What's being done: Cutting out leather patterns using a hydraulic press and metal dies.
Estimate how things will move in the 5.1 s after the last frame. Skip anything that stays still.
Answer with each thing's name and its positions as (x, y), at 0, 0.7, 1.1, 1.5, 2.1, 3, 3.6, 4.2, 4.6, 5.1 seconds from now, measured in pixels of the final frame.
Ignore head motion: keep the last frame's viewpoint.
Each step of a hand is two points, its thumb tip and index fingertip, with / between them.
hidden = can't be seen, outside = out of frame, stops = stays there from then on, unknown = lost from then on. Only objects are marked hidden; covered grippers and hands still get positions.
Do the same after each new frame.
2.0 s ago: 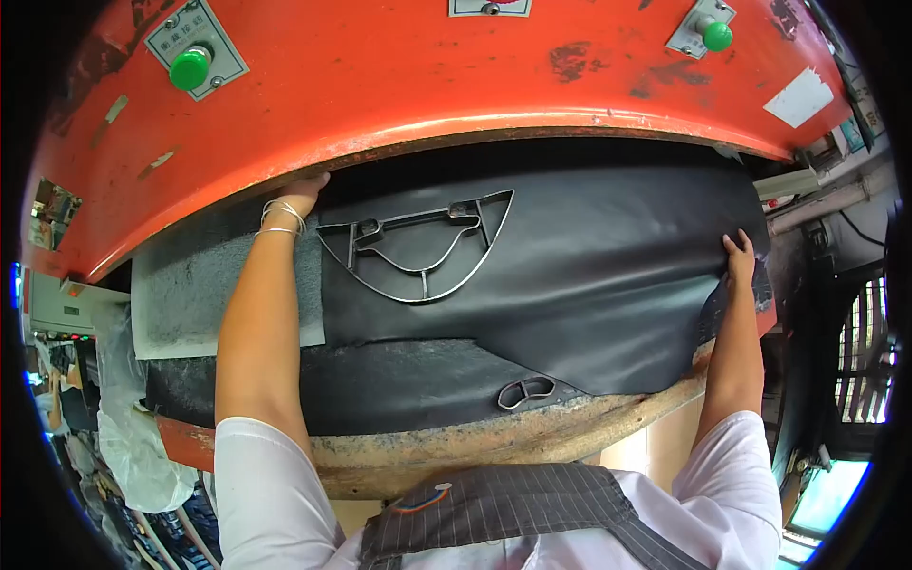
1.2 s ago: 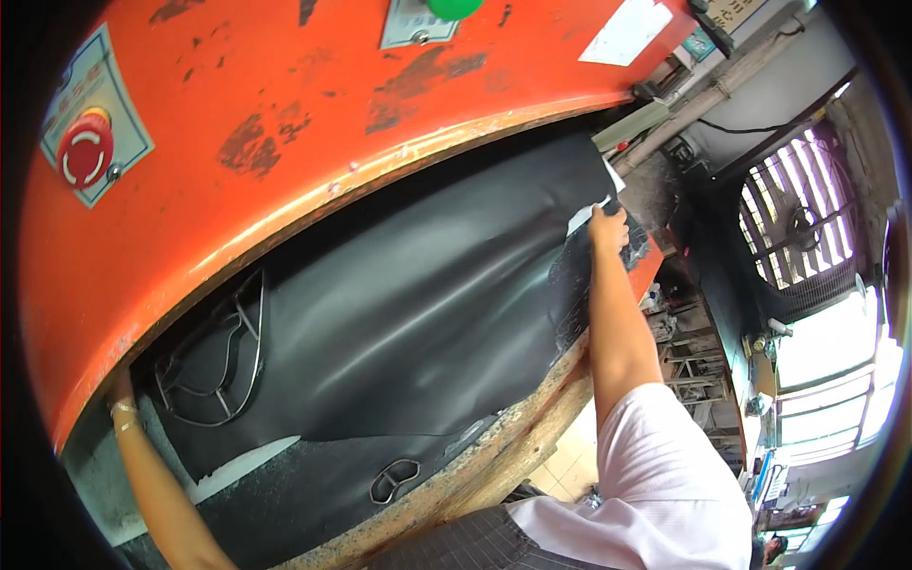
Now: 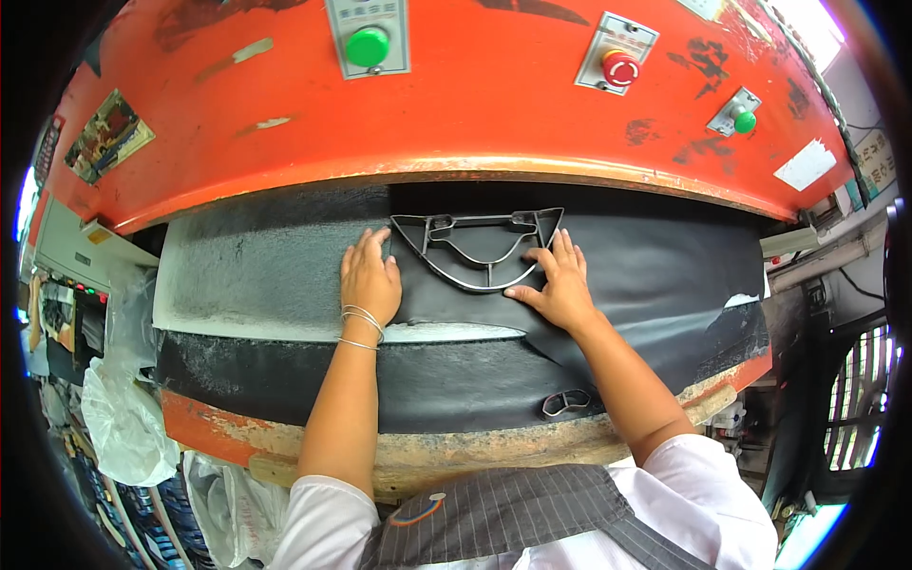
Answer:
large curved metal cutting die: (477, 249) (475, 237) (467, 235) (469, 222) (469, 222) (469, 222) (469, 222) (483, 261) (577, 259) (513, 240)
left hand: (388, 259)/(384, 233) (386, 232)/(382, 207) (377, 238)/(372, 211) (356, 212)/(359, 206) (380, 62)/(355, 101) (459, 404)/(451, 403) (458, 450)/(450, 452) (453, 359)/(461, 333) (438, 343)/(447, 319) (431, 371)/(431, 349)
right hand: (509, 296)/(528, 252) (505, 281)/(530, 250) (492, 280)/(518, 247) (592, 163)/(630, 126) (726, 82)/(765, 81) (517, 425)/(517, 391) (555, 468)/(545, 448) (431, 293)/(435, 280) (649, 179)/(651, 161) (563, 223)/(568, 220)

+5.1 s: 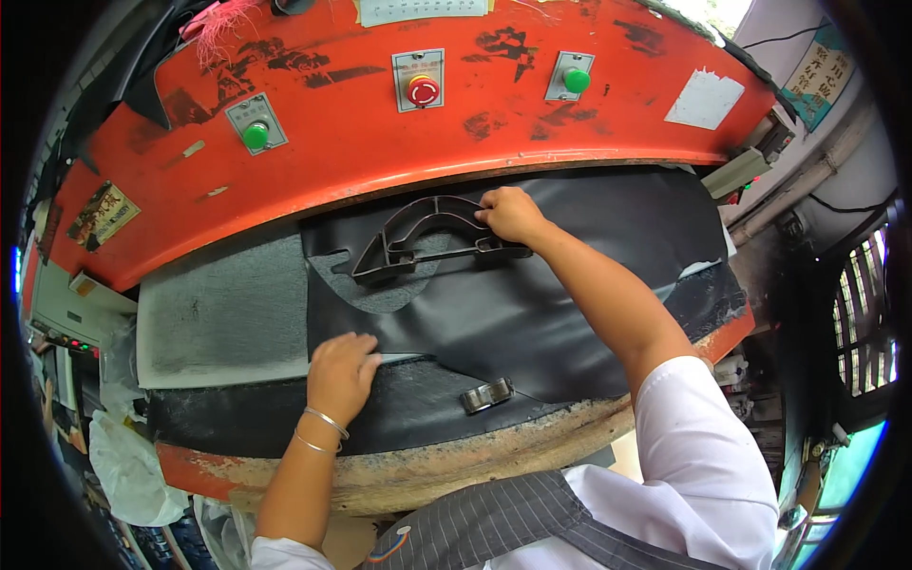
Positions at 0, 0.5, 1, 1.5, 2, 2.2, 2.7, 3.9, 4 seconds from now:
large curved metal cutting die: (436, 239) (422, 237) (427, 241) (427, 245) (427, 245) (427, 245) (427, 245) (615, 248) (626, 232)
left hand: (372, 358)/(370, 340) (344, 288)/(337, 282) (345, 291)/(338, 286) (296, 249)/(294, 251) (371, 378)/(357, 394) (450, 457)/(444, 456) (456, 459)/(446, 459) (583, 346)/(569, 310) (583, 341)/(568, 301)
right hand: (477, 216)/(483, 212) (487, 247)/(488, 204) (495, 263)/(496, 221) (593, 169)/(622, 143) (506, 360)/(512, 296) (498, 476)/(481, 431) (515, 465)/(500, 435) (621, 262)/(610, 246) (633, 244)/(618, 230)

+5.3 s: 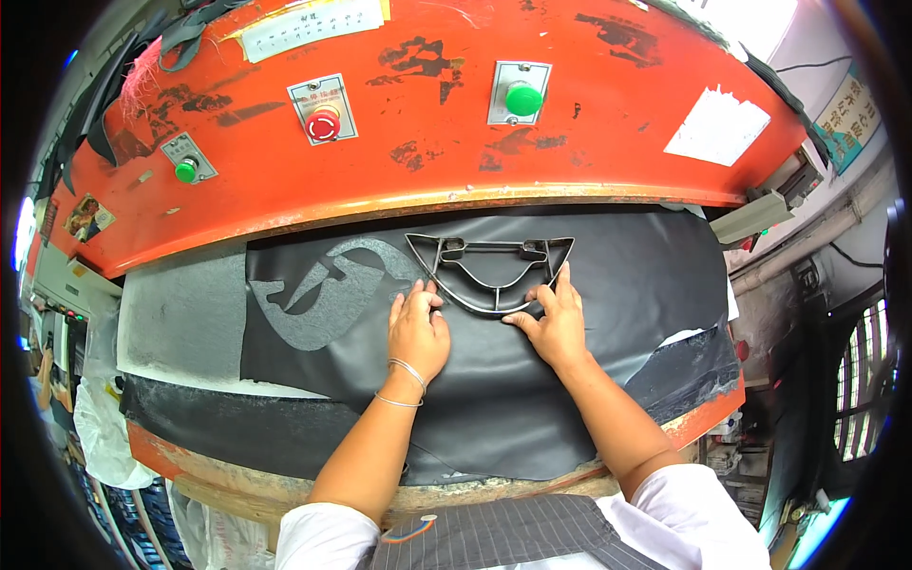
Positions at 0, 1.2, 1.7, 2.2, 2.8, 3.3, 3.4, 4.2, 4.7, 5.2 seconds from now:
large curved metal cutting die: (492, 271) hidden (491, 254) (498, 274) (547, 239) (543, 239) (542, 236) (537, 241) hidden hidden
left hand: (436, 315)/(435, 304) (460, 440)/(454, 434) (487, 463)/(475, 462) (489, 379)/(477, 350) (469, 296)/(453, 263) (454, 268)/(448, 261) (453, 266)/(447, 260) (455, 267)/(450, 261) (253, 252)/(266, 256) (236, 289)/(245, 317)
right hand: (508, 320)/(532, 298) (517, 460)/(517, 419) (543, 463)/(534, 440) (454, 301)/(448, 296) (577, 219)/(581, 217) (588, 275)/(593, 225) (586, 275)/(592, 227) (586, 274)/(592, 226) (601, 256)/(621, 211) (545, 324)/(560, 289)

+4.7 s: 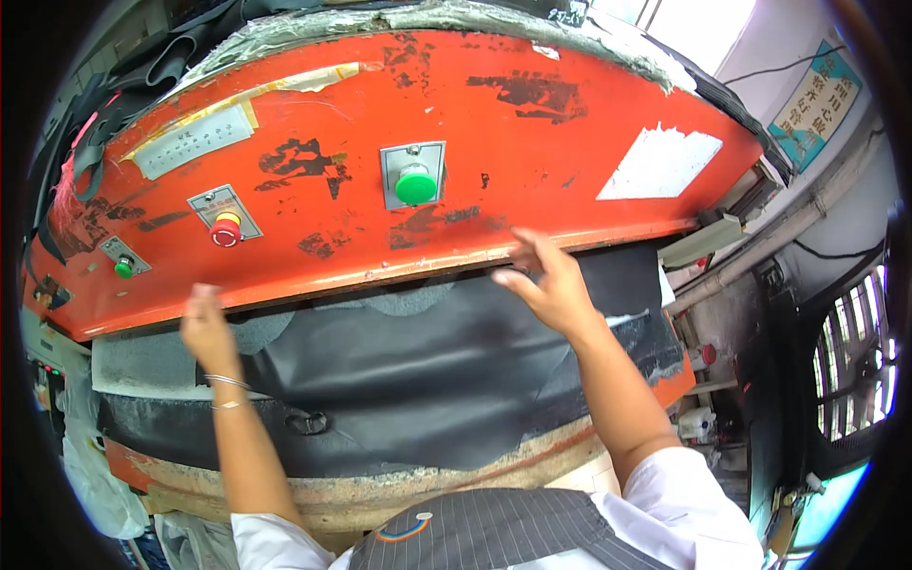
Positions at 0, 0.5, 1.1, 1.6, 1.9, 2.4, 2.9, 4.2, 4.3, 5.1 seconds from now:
large curved metal cutting die: hidden hidden hidden (487, 277) (478, 292) (624, 377) (590, 287) (568, 281) (566, 283) hidden
left hand: (203, 290)/(215, 292) (190, 320)/(200, 344) (446, 450)/(437, 451) (481, 444)/(470, 443) (407, 381)/(398, 370) (601, 411)/(584, 374) (608, 340)/(583, 315) (547, 329)/(536, 316) (548, 329)/(537, 314) (172, 284)/(148, 270)
right hand: (499, 278)/(522, 232) (437, 344)/(454, 312) (484, 451)/(480, 441) (483, 307)/(483, 294) (478, 317)/(474, 312) (633, 391)/(630, 375) (624, 280)/(614, 271) (583, 319)/(598, 299) (582, 319)/(596, 299) (425, 223)/(446, 194)

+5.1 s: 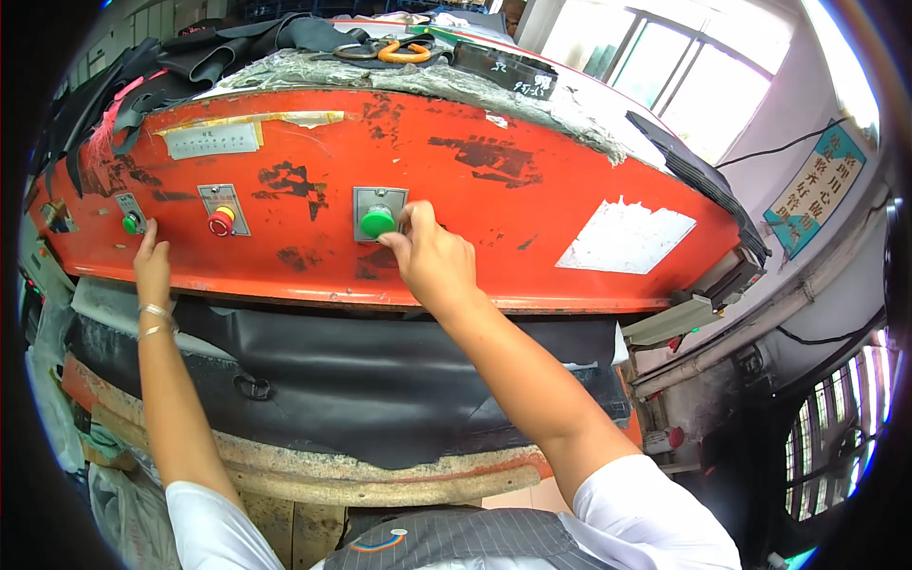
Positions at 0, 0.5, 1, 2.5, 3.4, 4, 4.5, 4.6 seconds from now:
large curved metal cutting die: hidden hidden hidden (537, 526) (602, 510) (600, 494) (542, 512) (566, 494)
left hand: (161, 244)/(144, 224) (142, 266)/(134, 247) (418, 445)/(411, 445) (556, 547)/(534, 516) outside unknown
right hand: (383, 248)/(407, 227) (374, 290)/(394, 276) (468, 462)/(471, 441) (562, 562)/(546, 543) (607, 542)/(612, 526) (581, 481)/(568, 485) (534, 493)/(527, 492) (599, 449)/(604, 442)

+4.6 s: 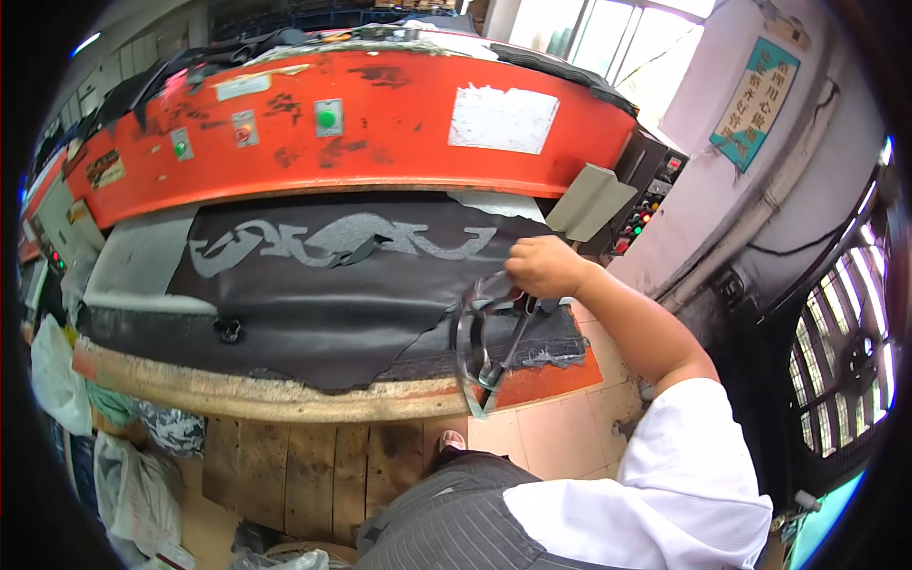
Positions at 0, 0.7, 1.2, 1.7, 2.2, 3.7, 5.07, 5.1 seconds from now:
large curved metal cutting die: (492, 339) (482, 217) (490, 206) (489, 206) (484, 204) (604, 231) (524, 315) (523, 315)
black leather sheet: (356, 285) (356, 285) (356, 285) (356, 285) (356, 285) (444, 228) (440, 215) (442, 212)
left hand: outside (425, 224)/(419, 214) (437, 220)/(435, 215) (433, 219)/(432, 214) (432, 221)/(429, 215) (507, 266)/(505, 241) (507, 213)/(498, 213) (506, 211)/(497, 207)
right hand: (511, 283)/(516, 277) (518, 214)/(520, 218) (532, 234)/(533, 208) (531, 230)/(531, 206) (527, 226)/(525, 201) (599, 226)/(599, 232) (496, 313)/(500, 308) (497, 314)/(499, 309)

